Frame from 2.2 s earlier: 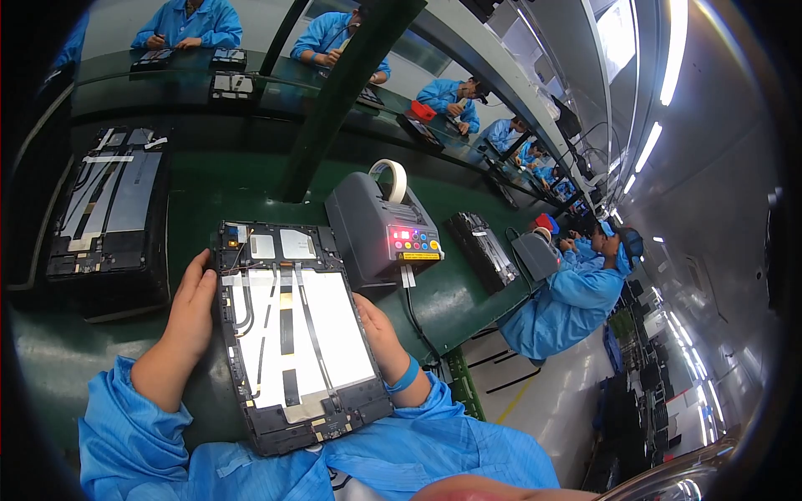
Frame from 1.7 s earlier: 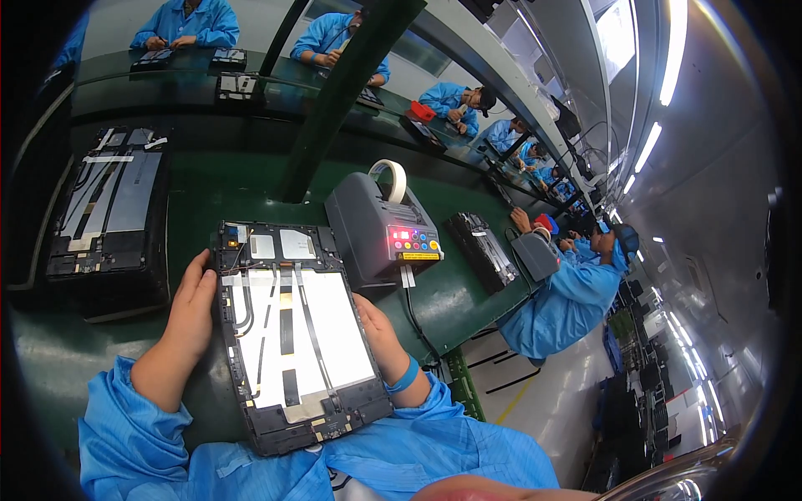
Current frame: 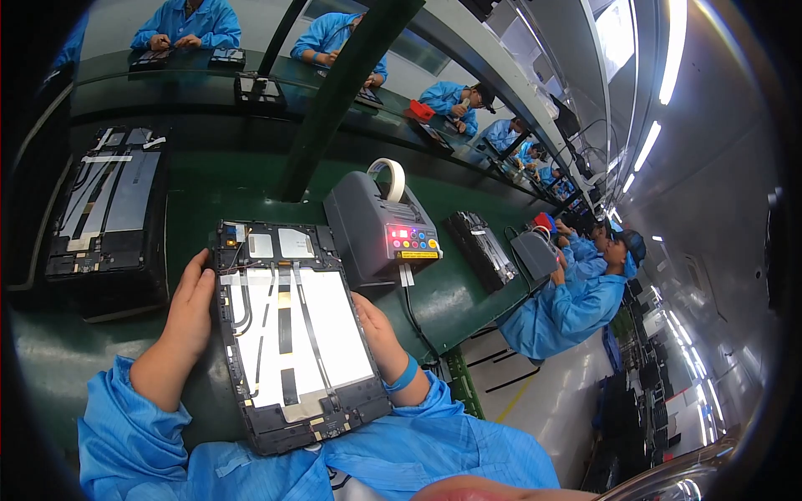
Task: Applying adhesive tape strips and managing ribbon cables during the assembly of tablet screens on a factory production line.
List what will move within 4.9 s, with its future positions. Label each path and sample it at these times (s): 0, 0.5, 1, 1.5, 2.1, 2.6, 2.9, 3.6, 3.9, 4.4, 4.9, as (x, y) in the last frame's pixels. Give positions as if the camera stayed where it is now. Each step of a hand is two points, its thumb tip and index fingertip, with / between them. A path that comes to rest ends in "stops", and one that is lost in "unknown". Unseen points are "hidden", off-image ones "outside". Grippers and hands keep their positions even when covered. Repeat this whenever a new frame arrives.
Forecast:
open tablet screen assembly: (297, 334) (297, 335) (298, 334) (292, 337) (273, 344) (267, 342) (278, 345) (328, 342) (328, 342) (309, 346) (308, 346)
short white tape strip: (403, 276) (403, 276) (403, 276) (403, 276) (403, 276) (402, 270) (386, 311) (315, 364) (297, 268) (217, 230) (241, 231)
short white tape strip: (410, 274) (410, 274) (410, 274) (410, 274) (410, 274) (408, 271) (392, 305) (324, 350) (312, 245) (228, 211) (249, 209)
left hand: (205, 272)/(208, 254) (205, 272)/(208, 254) (205, 272)/(210, 254) (192, 275)/(201, 256) (182, 301)/(229, 305) (177, 302)/(211, 294) (191, 307)/(199, 272) (286, 383)/(282, 365) (219, 302)/(222, 270) (225, 305)/(228, 281) (227, 306)/(229, 270)
right hand: (352, 305)/(333, 296) (354, 304)/(333, 297) (353, 304)/(334, 295) (367, 304)/(338, 292) (374, 325)/(359, 304) (395, 275)/(386, 283) (381, 319)/(371, 328) (316, 369)/(316, 352) (298, 279)/(301, 262) (244, 257)/(229, 234) (254, 263)/(248, 235)

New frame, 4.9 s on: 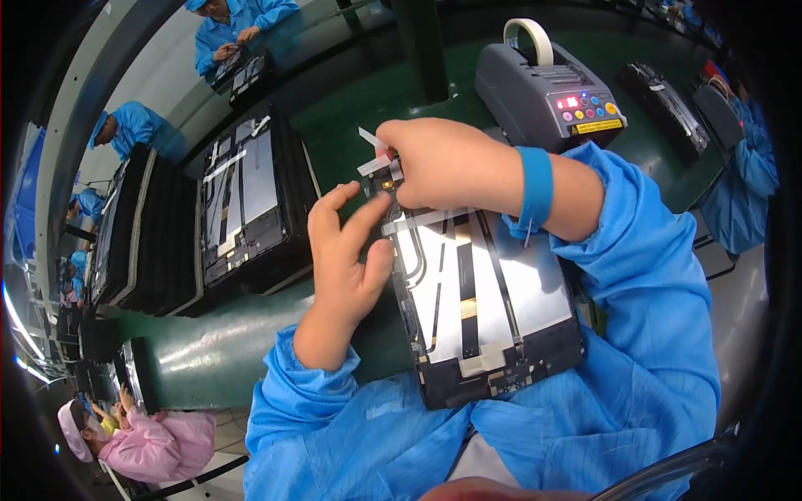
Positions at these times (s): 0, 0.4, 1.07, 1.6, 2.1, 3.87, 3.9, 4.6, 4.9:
open tablet screen assembly: (474, 276) (475, 279) (475, 279) (472, 279) (476, 277) (506, 257) (508, 258) (495, 285) (494, 294)
short white tape strip: (375, 164) (383, 196) (388, 210) (397, 182) (401, 178) (428, 185) (428, 185) hidden hidden
short white tape strip: (372, 139) (361, 164) (375, 172) (388, 159) (392, 121) hidden hidden (549, 206) (550, 158)
left hand: (388, 242)/(381, 204) (386, 239)/(393, 205) (387, 240)/(390, 209) (389, 238)/(397, 206) (391, 238)/(398, 203) (493, 375)/(488, 360) (496, 375)/(499, 358) (493, 224)/(503, 182) (480, 233)/(486, 188)
right hand: (407, 187)/(391, 161) (391, 186)/(391, 175) (392, 199)/(395, 189) (404, 181)/(417, 173) (413, 175)/(419, 153) (524, 361)/(529, 344) (530, 357)/(536, 343) (521, 297)/(527, 214) (526, 217)/(526, 167)

